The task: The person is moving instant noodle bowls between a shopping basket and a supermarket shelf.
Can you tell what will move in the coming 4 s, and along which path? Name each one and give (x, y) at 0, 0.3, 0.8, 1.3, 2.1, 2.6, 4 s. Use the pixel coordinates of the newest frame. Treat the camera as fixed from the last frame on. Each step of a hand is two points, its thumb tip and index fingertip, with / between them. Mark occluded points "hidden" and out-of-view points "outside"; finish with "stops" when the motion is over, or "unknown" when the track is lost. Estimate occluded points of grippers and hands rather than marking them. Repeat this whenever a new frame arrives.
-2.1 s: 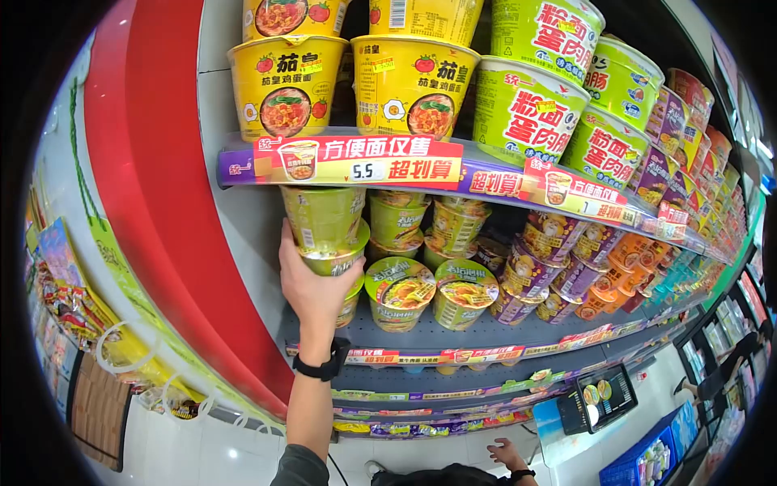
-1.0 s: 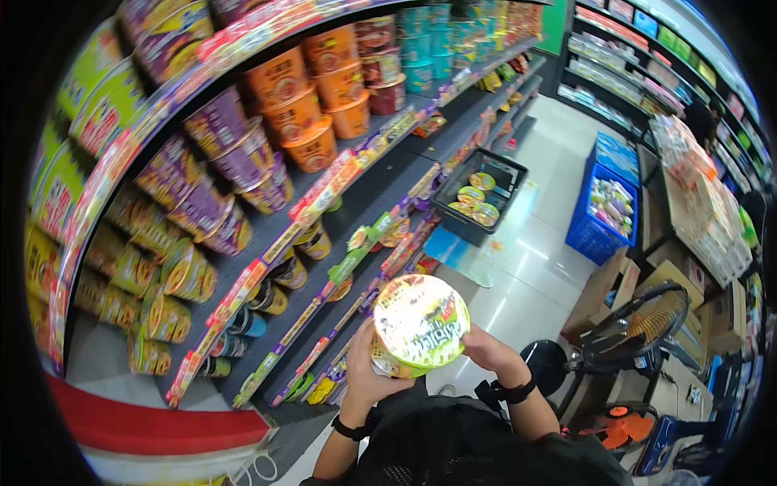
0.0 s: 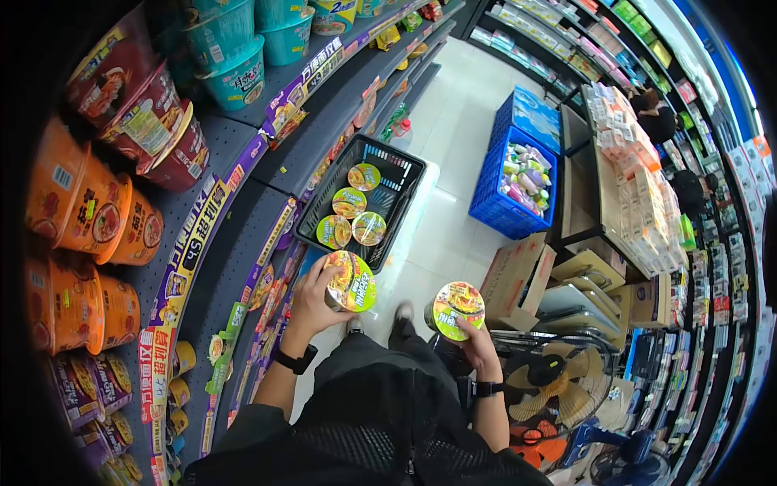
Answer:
green instant noodle cup: (456, 311) (423, 249) (388, 222) (393, 234) (392, 227) (394, 219) (394, 219)
green instant noodle cup: (347, 283) (325, 282) (354, 321) (404, 322) (412, 289) (418, 219) (450, 214)
green instant noodle cup: (334, 232) (334, 232) (334, 232) (334, 232) (334, 232) (334, 232) (351, 210)
left hand: (353, 308)/(342, 267) (336, 307)/(316, 268) (375, 325)/(324, 321) (427, 322)/(381, 325) (435, 299)/(390, 289) (438, 228)/(397, 202) (368, 225)/(335, 190)
right hand: (460, 315)/(459, 304) (423, 239)/(423, 231) (388, 205)/(386, 195) (403, 218)/(396, 203) (396, 202)/(393, 190) (416, 217)/(398, 223) (459, 207)/(448, 210)

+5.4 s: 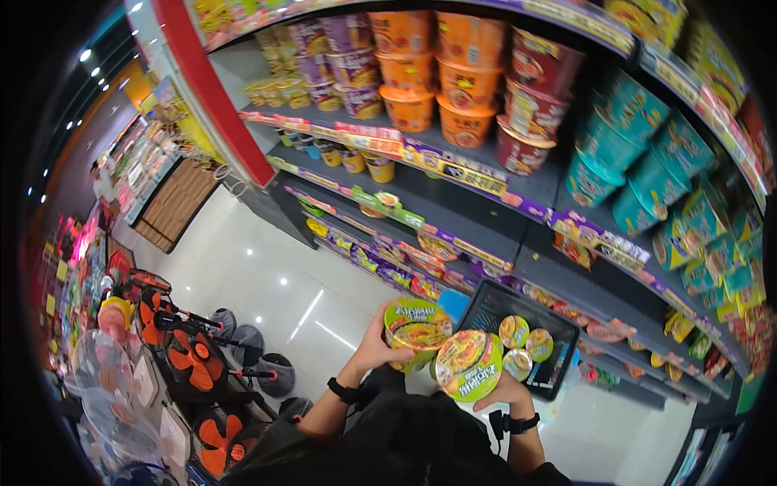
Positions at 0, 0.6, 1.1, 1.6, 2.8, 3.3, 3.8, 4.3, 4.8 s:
green instant noodle cup: (467, 366) (330, 301) (257, 273) (236, 205) (273, 144) (240, 75) (241, 55) (237, 51) (244, 48)
green instant noodle cup: (416, 332) (278, 282) (217, 281) (198, 225) (244, 64) stops
left hand: (411, 349)/(400, 295) (275, 296)/(271, 260) (219, 294)/(210, 270) (204, 236)/(191, 222) (247, 71)/(240, 63) (250, 76)/(239, 66) (248, 76)/(238, 66) (251, 74)/(241, 64) (247, 107)/(247, 98)
right hand: (473, 409)/(467, 352) (327, 334)/(337, 285) (258, 294)/(268, 253) (231, 209)/(244, 189) (263, 147)/(289, 142) (228, 88)/(245, 71) (233, 52)/(247, 44) (228, 53)/(247, 42) (284, 158)/(291, 159)

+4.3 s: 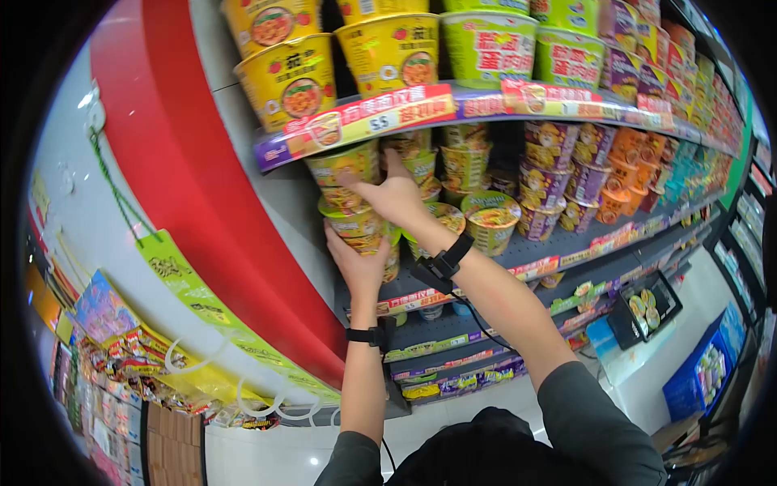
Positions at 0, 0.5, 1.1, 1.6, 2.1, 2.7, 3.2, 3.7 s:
green instant noodle cup: (347, 174) (391, 162) hidden hidden hidden hidden hidden hidden
green instant noodle cup: (358, 225) (412, 209) hidden hidden hidden hidden hidden hidden
green instant noodle cup: (651, 322) (651, 322) (651, 322) (651, 322) (652, 311) (636, 330) (652, 305) (641, 299)
left hand: (384, 235)/(328, 215) (490, 304)/(485, 285) (605, 359)/(599, 335) (640, 353)/(635, 339) (668, 303)/(662, 296) (651, 313)/(644, 308) (673, 279)/(667, 277) (667, 278)/(656, 259)
right hand: (341, 176)/(372, 148) (572, 334)/(578, 328) (651, 395)/(659, 388) (674, 387)/(677, 385) (691, 356)/(693, 358) (689, 323)/(688, 326) (682, 281)/(676, 285) (666, 272)/(659, 276)

